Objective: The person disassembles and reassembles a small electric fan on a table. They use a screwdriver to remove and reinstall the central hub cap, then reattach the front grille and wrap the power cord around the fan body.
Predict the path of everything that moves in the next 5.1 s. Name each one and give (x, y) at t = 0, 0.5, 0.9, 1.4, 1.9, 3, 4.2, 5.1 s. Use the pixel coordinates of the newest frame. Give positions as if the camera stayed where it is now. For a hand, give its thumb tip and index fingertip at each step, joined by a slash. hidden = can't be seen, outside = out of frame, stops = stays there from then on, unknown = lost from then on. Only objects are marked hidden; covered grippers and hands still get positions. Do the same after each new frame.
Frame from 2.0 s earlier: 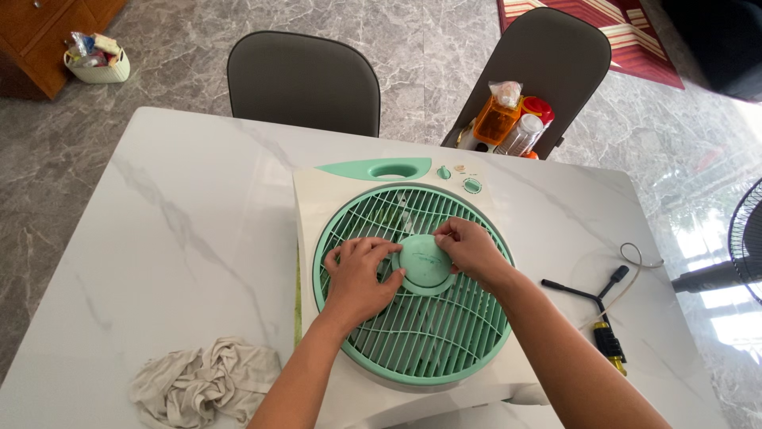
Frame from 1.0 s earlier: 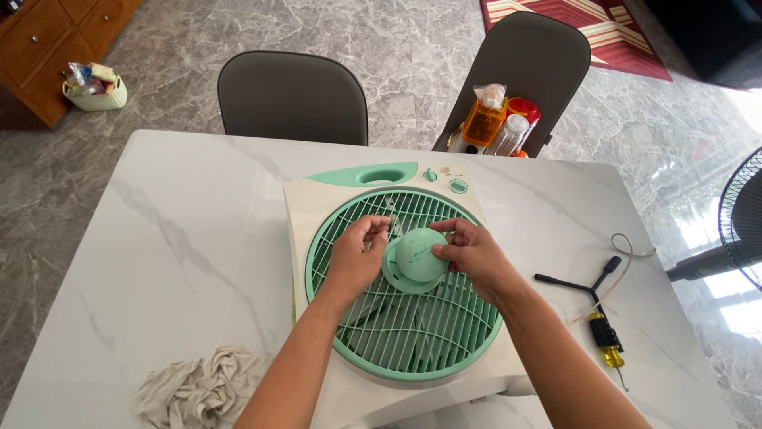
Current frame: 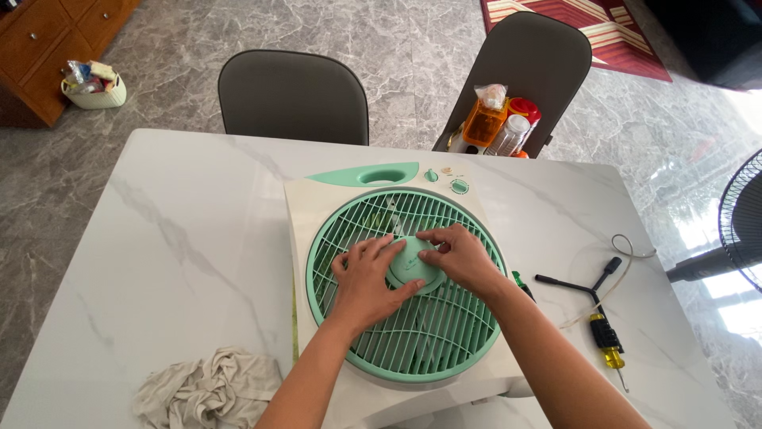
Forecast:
left hand: (419, 288)/(400, 246) (422, 290)/(404, 247) (422, 290)/(401, 246) (422, 291)/(400, 249) (427, 296)/(401, 247) (431, 297)/(401, 246) (404, 253)/(376, 228) (405, 266)/(376, 229)
right hand: (422, 256)/(421, 237) (446, 275)/(435, 250) (446, 277)/(437, 252) (435, 256)/(431, 248) (432, 258)/(424, 243) (418, 247)/(413, 237) (425, 249)/(428, 243) (423, 280)/(428, 242)

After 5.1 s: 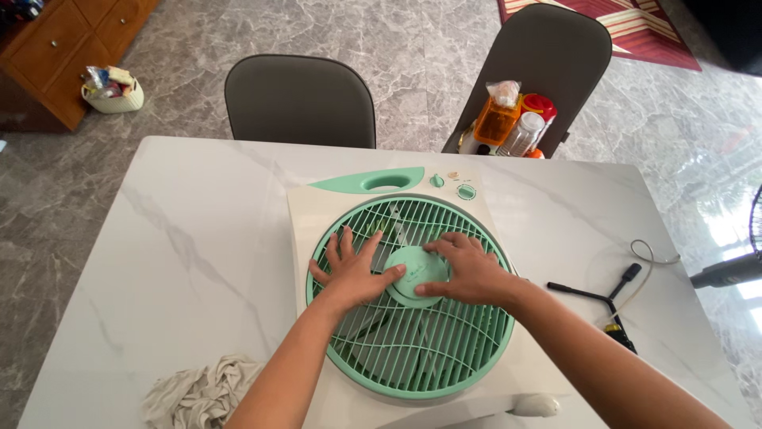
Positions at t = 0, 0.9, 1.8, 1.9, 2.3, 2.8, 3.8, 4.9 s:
left hand: (406, 275)/(376, 236) (407, 277)/(378, 235) (424, 316)/(390, 259) (424, 316)/(389, 260) (423, 312)/(391, 259) (421, 314)/(385, 252) (412, 295)/(399, 250) (442, 270)/(434, 257)
right hand: (423, 291)/(430, 250) (437, 274)/(431, 249) (405, 267)/(405, 250) (407, 266)/(406, 252) (406, 261)/(405, 252) (408, 263)/(403, 252) (435, 272)/(435, 250) (515, 283)/(514, 279)

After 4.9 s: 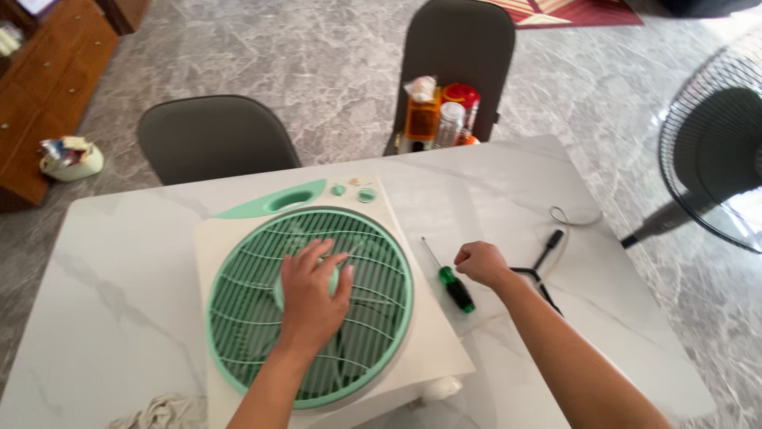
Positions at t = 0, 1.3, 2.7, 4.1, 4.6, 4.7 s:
off-white power cord: (564, 231) (633, 223) (410, 200) (385, 196) (320, 166) (318, 166)
left hand: (347, 269)/(342, 257) (550, 213)/(551, 151) (341, 230)/(334, 235) (415, 178)/(414, 170) (225, 146)/(245, 180) (217, 154)/(236, 185)
right hand: (458, 268)/(459, 263) (623, 186)/(617, 171) (474, 183)/(464, 167) (357, 136)/(377, 162) (384, 194)/(380, 192) (379, 187)/(369, 183)

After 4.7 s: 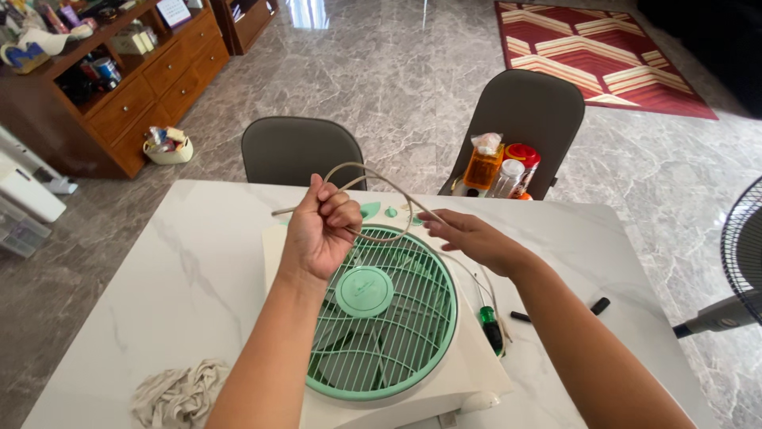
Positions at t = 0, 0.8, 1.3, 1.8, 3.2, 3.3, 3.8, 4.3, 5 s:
round mint-green hub cap: (363, 290) (363, 290) (363, 290) (375, 293) (295, 197) (295, 195) (302, 199) (317, 215) (317, 215)
white and mint-green box fan: (370, 306) (370, 306) (374, 312) (383, 309) (313, 146) (312, 147) (309, 150) (314, 168) (314, 168)
off-white power cord: (387, 198) (343, 282) (355, 261) (359, 267) (304, 160) (302, 163) (303, 176) (378, 213) (365, 233)
left hand: (311, 173)/(321, 200) (299, 288)/(298, 293) (290, 296)/(296, 318) (299, 290)/(296, 316) (215, 153)/(216, 152) (216, 156)/(216, 152) (210, 164)/(209, 152) (250, 201)/(209, 195) (359, 244)/(359, 251)
right hand: (434, 225)/(424, 220) (381, 275)/(386, 268) (436, 248)/(446, 247) (441, 244)/(448, 265) (430, 138)/(425, 155) (429, 140)/(424, 158) (425, 152)/(425, 164) (426, 179)/(428, 194) (375, 241)/(380, 231)

